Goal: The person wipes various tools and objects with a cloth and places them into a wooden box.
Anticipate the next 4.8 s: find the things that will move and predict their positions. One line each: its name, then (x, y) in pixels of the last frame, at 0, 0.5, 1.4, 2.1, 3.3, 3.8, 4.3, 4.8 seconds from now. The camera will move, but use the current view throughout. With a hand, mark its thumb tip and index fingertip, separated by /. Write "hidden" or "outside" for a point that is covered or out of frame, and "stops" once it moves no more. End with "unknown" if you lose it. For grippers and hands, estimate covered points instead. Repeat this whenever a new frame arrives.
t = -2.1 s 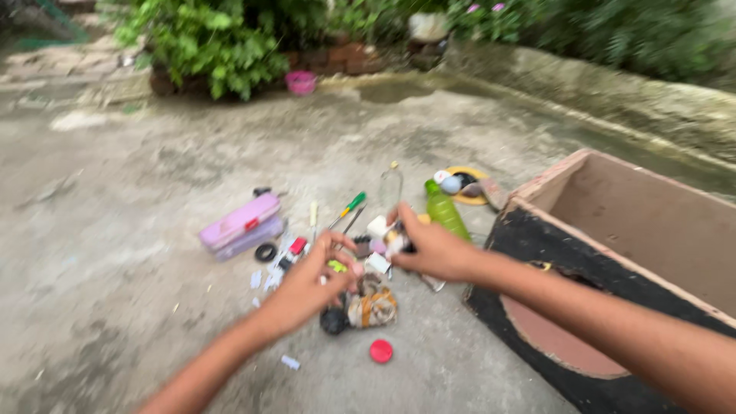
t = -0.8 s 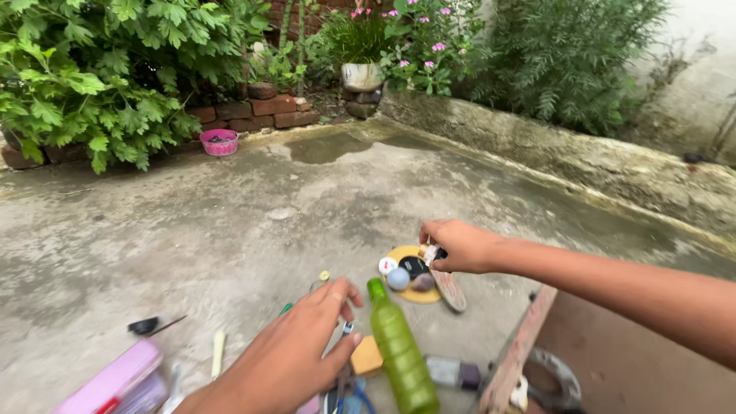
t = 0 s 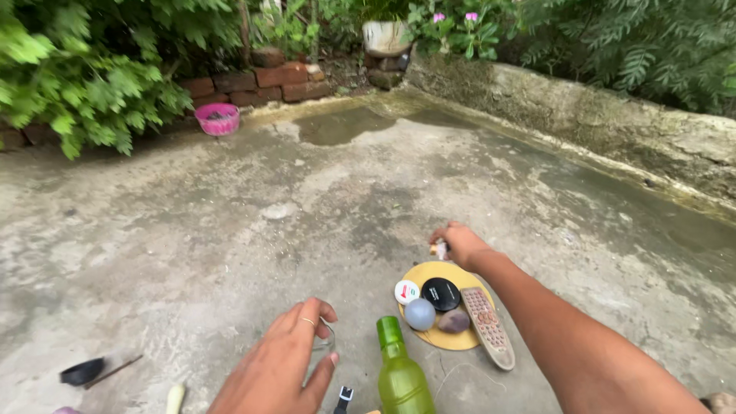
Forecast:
small white, brown and black figurine: (439, 248) (418, 271) stops
small black cylindrical part: outside outside outside outside outside (378, 348) (445, 294) (445, 294)
left hand: (333, 359)/(329, 324) (328, 339)/(328, 308) outside outside outside outside/(348, 413) (372, 375)/(367, 334) (356, 392)/(353, 345)
right hand: (448, 254)/(431, 239) (428, 272)/(410, 269) (226, 282)/(232, 286) outside outside (467, 317)/(425, 309) (456, 301)/(440, 300) (470, 294)/(434, 291)

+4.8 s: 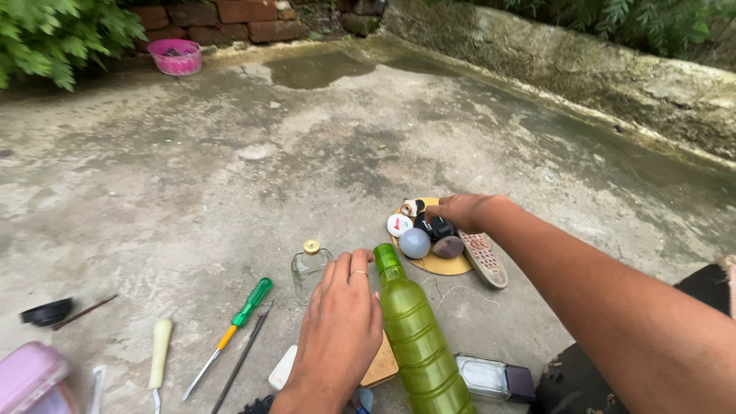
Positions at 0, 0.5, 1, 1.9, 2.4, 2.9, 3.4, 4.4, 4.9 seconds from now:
small black cylindrical part: (440, 224) (446, 234) (452, 244) stops
black animal figurine: outside outside outside outside outside (363, 238) (435, 183) (437, 224) (429, 221)
left hand: (372, 298)/(366, 255) outside outside outside outside outside/(224, 379) (329, 292)/(312, 253) (328, 254)/(322, 218) (288, 291)/(277, 239)
right hand: (465, 223)/(430, 223) (340, 289)/(329, 287) outside outside outside (384, 290)/(339, 213) (444, 212)/(434, 174) (452, 253)/(442, 209) (447, 237)/(433, 202)

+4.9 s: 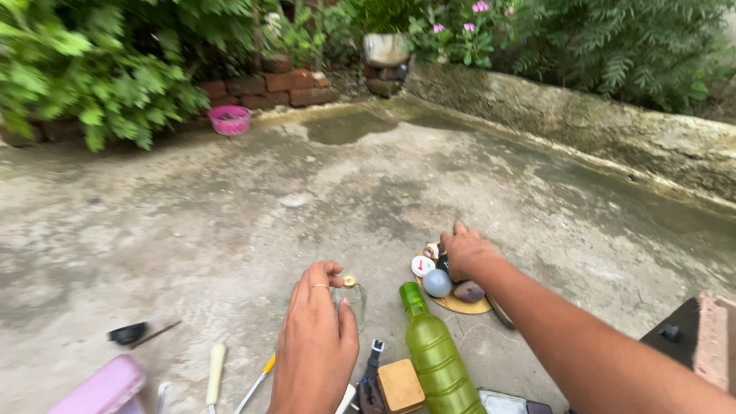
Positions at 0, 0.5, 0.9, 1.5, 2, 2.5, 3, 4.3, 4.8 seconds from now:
black animal figurine: (445, 260) (455, 274) stops
orange and grey cloth: outside outside outside outside outside outside outside (359, 363) (383, 404)
left hand: (342, 301)/(335, 265) outside outside outside outside outside outside (264, 412)/(280, 408) outside
right hand: (460, 273)/(448, 244) (344, 332)/(325, 310) outside outside outside outside outside (356, 326)/(351, 343) (373, 367)/(394, 379)

